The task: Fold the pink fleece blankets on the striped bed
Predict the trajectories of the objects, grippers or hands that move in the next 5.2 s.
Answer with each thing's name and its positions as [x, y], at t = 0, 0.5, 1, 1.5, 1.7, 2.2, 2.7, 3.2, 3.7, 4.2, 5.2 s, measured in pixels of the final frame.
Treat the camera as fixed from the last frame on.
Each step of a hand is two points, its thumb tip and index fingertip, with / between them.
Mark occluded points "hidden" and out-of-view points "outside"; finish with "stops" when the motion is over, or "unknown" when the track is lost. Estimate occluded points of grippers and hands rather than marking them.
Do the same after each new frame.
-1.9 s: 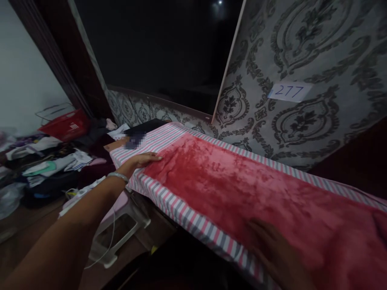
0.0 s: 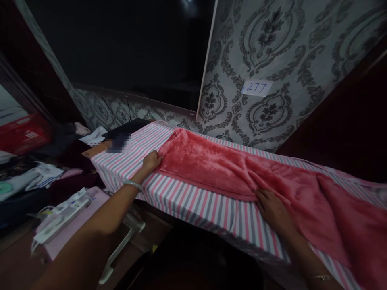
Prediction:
pink fleece blanket: [269, 181] [258, 190] [242, 190] [252, 196] [251, 192] [261, 196] [242, 196] [234, 194] [232, 192] [232, 188] [216, 176]
left hand: [162, 157]/[158, 158] [136, 156]/[134, 157] [132, 163]/[133, 163] [133, 163]/[132, 164] [132, 163]/[132, 163] [168, 161]/[164, 151] [169, 163]/[165, 153] [168, 164]/[165, 154] [168, 165]/[165, 155] [168, 164]/[165, 154] [169, 168]/[166, 155]
right hand: [257, 199]/[250, 192] [244, 218]/[234, 210] [239, 223]/[234, 214] [241, 222]/[236, 215] [241, 222]/[236, 215] [237, 224]/[231, 213] [240, 166]/[234, 164] [238, 156]/[235, 158] [231, 157]/[230, 161] [233, 152]/[232, 155] [174, 136]/[168, 135]

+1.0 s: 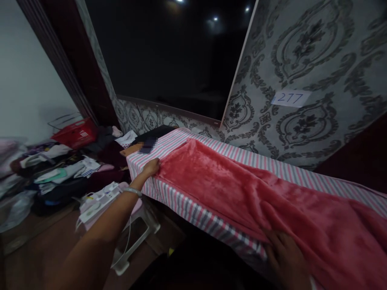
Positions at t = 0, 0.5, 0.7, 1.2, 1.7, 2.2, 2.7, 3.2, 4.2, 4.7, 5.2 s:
pink fleece blanket: [272, 205] [286, 213] [284, 209] [298, 216] [271, 213] [261, 209] [258, 206] [259, 201] [241, 186] [234, 181] [238, 176]
left hand: [160, 163]/[160, 163] [161, 163]/[160, 164] [160, 163]/[159, 163] [192, 164]/[189, 155] [193, 167]/[189, 157] [191, 168]/[189, 158] [191, 168]/[189, 158] [191, 168]/[188, 158] [192, 171]/[190, 159] stops
right hand: [267, 242]/[261, 231] [271, 241]/[265, 232] [271, 241]/[264, 232] [266, 242]/[259, 229] [270, 179]/[262, 176] [266, 168]/[262, 170] [258, 168]/[257, 172] [260, 163]/[258, 166] [198, 141]/[192, 140] [189, 143]/[188, 145] [190, 146]/[190, 140]

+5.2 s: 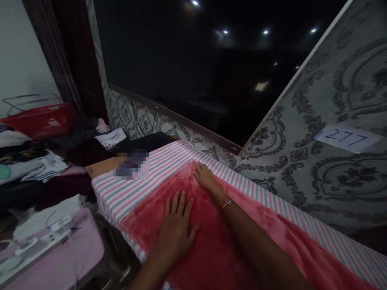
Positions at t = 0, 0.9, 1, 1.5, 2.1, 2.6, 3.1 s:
pink fleece blanket: [272, 250] [261, 258] [264, 259] [244, 236] [249, 250] outside outside
left hand: [193, 225]/[193, 199] [152, 206]/[150, 202] [150, 208]/[146, 207] [142, 190]/[139, 186] [141, 191]/[140, 186] [149, 187]/[142, 183] [206, 220]/[202, 201]
right hand: [193, 171]/[194, 162] [199, 172]/[203, 164] [200, 173]/[203, 168] [198, 155]/[198, 154] [196, 165]/[196, 161] [278, 257]/[268, 236] unknown

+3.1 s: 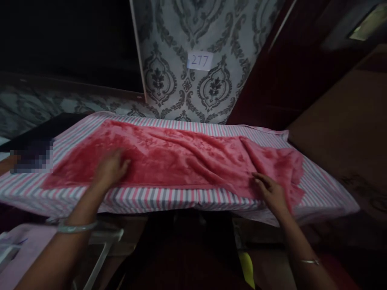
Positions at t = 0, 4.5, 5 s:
pink fleece blanket: [181, 161] [176, 154] [197, 152]
right hand: [255, 179]/[251, 174] [323, 170]/[322, 172] [332, 178]/[334, 181]

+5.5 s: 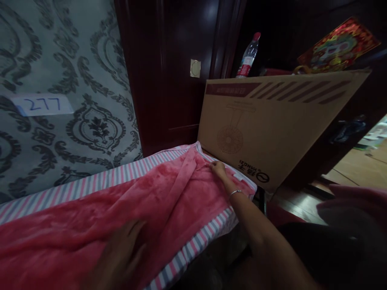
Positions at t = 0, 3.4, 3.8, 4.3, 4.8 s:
pink fleece blanket: [103, 226] [119, 222] [121, 215] [124, 214] [124, 212]
left hand: [138, 241]/[144, 224] [174, 201]/[171, 206] [183, 218]/[183, 225] [173, 201]/[173, 204] [175, 230]/[182, 224]

